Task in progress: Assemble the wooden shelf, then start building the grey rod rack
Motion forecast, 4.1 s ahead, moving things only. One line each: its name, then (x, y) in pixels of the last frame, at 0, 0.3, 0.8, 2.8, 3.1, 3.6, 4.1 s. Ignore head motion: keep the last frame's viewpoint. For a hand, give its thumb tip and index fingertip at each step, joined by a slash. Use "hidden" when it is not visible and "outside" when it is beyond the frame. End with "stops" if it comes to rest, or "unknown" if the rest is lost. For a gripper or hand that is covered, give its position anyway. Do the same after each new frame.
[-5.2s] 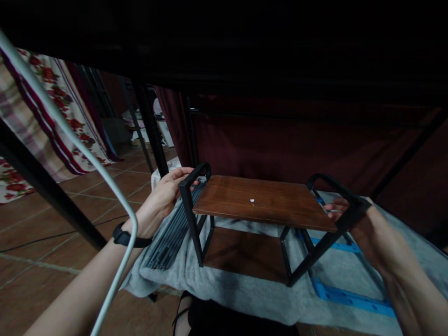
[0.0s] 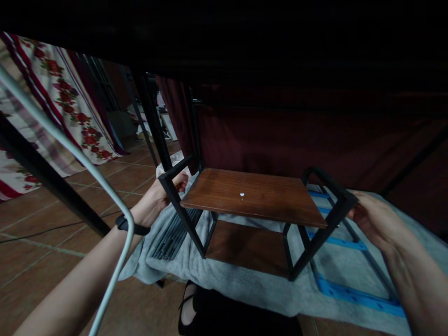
two-tier wooden shelf with black frame: (249, 208) (244, 206) (254, 206) outside outside outside outside
right hand: (343, 197)/(344, 200) (334, 188)/(324, 192) (329, 175)/(314, 184) outside outside outside outside

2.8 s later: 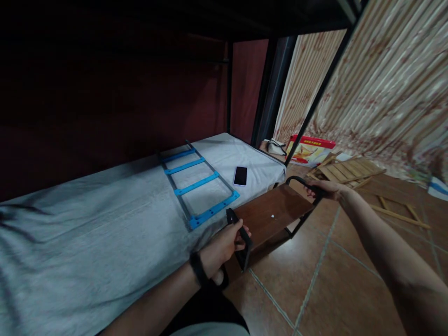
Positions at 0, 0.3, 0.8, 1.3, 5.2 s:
two-tier wooden shelf with black frame: (273, 220) (266, 215) (264, 214) (266, 217) (228, 230)
grey and blue ladder-like rack frame: (196, 183) (196, 183) (196, 183) (196, 183) (84, 223)
left hand: (244, 221)/(247, 230) (248, 221)/(248, 229) (253, 220)/(252, 227) (256, 228)/(252, 229) (14, 296)/(54, 280)
right hand: (306, 184)/(307, 187) (285, 186)/(290, 189) (281, 187)/(284, 190) (284, 189)/(285, 194) (85, 268)/(93, 257)

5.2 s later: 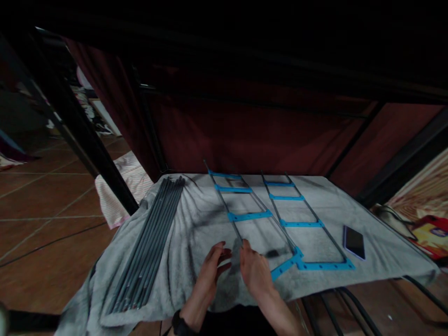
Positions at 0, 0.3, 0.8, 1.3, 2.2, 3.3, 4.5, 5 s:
grey and blue ladder-like rack frame: (250, 217) (238, 228) (233, 233) (232, 234) (233, 234) (246, 227) (246, 221) (248, 230)
left hand: (223, 246)/(225, 245) (230, 250)/(227, 245) (218, 259)/(216, 253) (217, 256)/(214, 253) (228, 289)/(220, 278) (227, 296)/(225, 285) (195, 282)/(214, 273) (192, 289)/(210, 285)
right hand: (246, 251)/(242, 243) (231, 267)/(227, 252) (244, 303)/(238, 288) (240, 301)/(230, 297) unknown

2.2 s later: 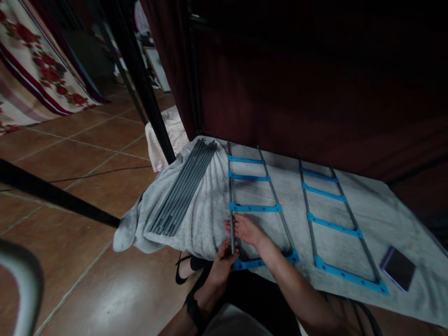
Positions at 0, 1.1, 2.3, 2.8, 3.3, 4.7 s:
grey and blue ladder-like rack frame: (255, 208) (276, 207) (283, 201) (278, 211) (270, 203) (254, 212)
left hand: (240, 253)/(234, 240) (241, 260)/(240, 250) (216, 238)/(234, 236) (212, 242)/(228, 246) (218, 226)/(227, 230) (223, 231)/(222, 235)

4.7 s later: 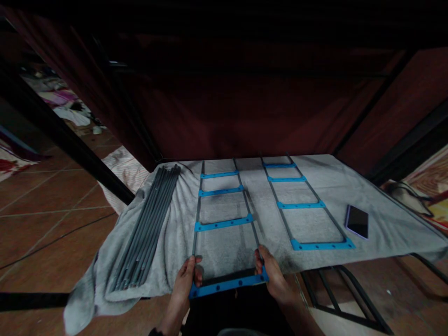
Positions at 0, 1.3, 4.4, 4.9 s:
left hand: (196, 256)/(199, 260) (257, 198)/(259, 200) unknown
right hand: (259, 244)/(256, 256) (280, 252)/(271, 261) (291, 240)/(291, 236) (288, 244)/(288, 238)

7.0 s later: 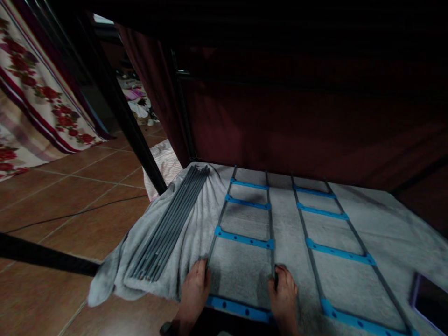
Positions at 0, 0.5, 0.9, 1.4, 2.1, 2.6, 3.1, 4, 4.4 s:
single grey rod: hidden hidden hidden (204, 199) (349, 195) (347, 164) (332, 138) (316, 138) (308, 138)
left hand: (205, 270)/(208, 263) (181, 242)/(183, 237) (177, 233)/(181, 231) (193, 232)/(194, 232) (221, 213)/(222, 210) (217, 218)/(224, 209) stops
right hand: (272, 279)/(273, 271) (273, 278)/(274, 270) (273, 278)/(274, 271) (277, 274)/(277, 266) (307, 205)/(304, 217) (301, 176)/(304, 188) (282, 176)/(285, 185) (276, 176)/(280, 184) (272, 176)/(277, 185)

